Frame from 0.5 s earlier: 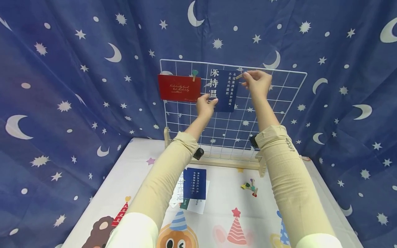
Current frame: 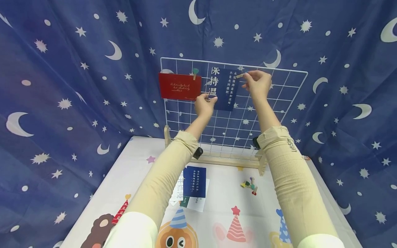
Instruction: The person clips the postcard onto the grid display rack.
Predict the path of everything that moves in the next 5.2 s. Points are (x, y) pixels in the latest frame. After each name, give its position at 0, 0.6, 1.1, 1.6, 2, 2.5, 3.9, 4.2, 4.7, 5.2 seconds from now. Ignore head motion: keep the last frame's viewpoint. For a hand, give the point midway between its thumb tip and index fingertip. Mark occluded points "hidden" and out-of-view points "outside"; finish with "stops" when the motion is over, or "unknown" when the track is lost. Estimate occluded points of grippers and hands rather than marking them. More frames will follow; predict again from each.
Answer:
left hand: (212, 96) (209, 101) (205, 106) (201, 110) (200, 112) (200, 116) (191, 131) (189, 136) (186, 142) (179, 151)
right hand: (246, 73) (249, 72) (252, 75) (251, 80) (252, 84) (253, 93) (251, 126) (251, 132) (254, 142) (254, 155)

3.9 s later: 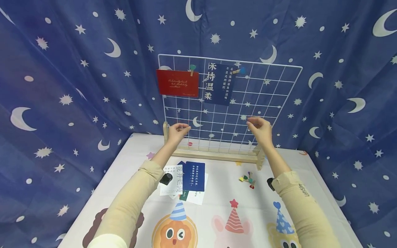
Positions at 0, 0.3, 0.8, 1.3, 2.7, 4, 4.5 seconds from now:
left hand: (189, 127) (187, 131) (184, 138) (177, 146) (168, 167) (169, 175) (169, 177)
right hand: (247, 121) (247, 127) (250, 136) (251, 150) (261, 173) (260, 177) (257, 178)

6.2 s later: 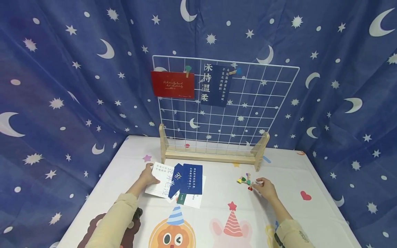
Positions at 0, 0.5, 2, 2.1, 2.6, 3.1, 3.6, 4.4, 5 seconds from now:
white postcard with pale blue characters: (160, 180) (158, 174) (180, 166) (182, 166) (184, 167) (184, 166) (185, 161) (190, 157) (197, 154)
wooden clip with red decoration: (251, 187) (250, 188) (255, 182) (256, 181) (255, 178) (256, 174) (252, 176) (251, 174) (254, 171)
left hand: (155, 173) (151, 170) (174, 165) (175, 165) (178, 166) (178, 164) (178, 160) (183, 159) (188, 158)
right hand: (255, 183) (253, 185) (257, 185) (257, 184) (255, 180) (258, 174) (254, 175) (254, 175) (254, 171)

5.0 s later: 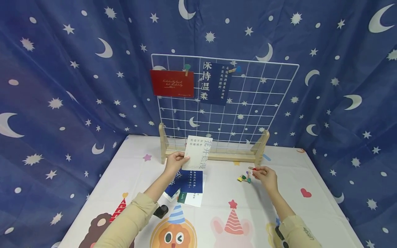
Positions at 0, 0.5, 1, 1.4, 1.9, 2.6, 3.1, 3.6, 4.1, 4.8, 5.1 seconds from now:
white postcard with pale blue characters: (197, 153) (203, 150) (209, 146) (209, 144) (213, 140) (226, 130) (233, 120) (244, 107) (251, 98) (255, 91) (254, 88)
wooden clip with red decoration: (254, 169) (253, 166) (253, 163) (253, 159) (254, 150) (262, 133) (268, 119) (275, 101) (279, 85) (283, 73) (280, 74)
left hand: (188, 157) (194, 154) (199, 149) (201, 148) (202, 143) (214, 133) (220, 123) (231, 110) (237, 101) (241, 95) (241, 92)
right hand: (254, 169) (253, 166) (255, 162) (253, 159) (253, 150) (263, 133) (271, 118) (279, 98) (285, 83) (287, 71) (284, 73)

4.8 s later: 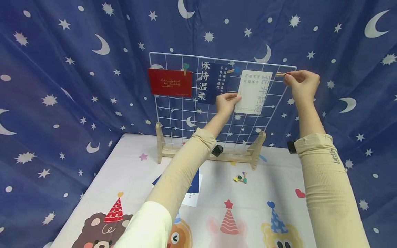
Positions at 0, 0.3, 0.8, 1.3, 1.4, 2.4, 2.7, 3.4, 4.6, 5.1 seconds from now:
white postcard with pale blue characters: (253, 92) (252, 89) (257, 88) stops
left hand: (239, 96) (239, 93) (244, 91) (246, 90) (245, 90) (240, 95) (241, 95) (235, 99) (230, 105) (223, 113)
right hand: (285, 73) (282, 75) (287, 73) (284, 73) (282, 73) (286, 73) (289, 74) (287, 83) (280, 96) (276, 103)

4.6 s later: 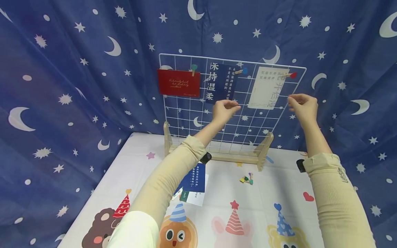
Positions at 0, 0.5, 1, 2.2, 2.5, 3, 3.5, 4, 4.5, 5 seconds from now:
left hand: (238, 106) (230, 113) (219, 122) (200, 140) (199, 145) (197, 153) (196, 158) (197, 162) (200, 165) (197, 168)
right hand: (289, 97) (285, 104) (281, 115) (265, 137) (260, 142) (257, 154) (253, 163) (253, 170) stops

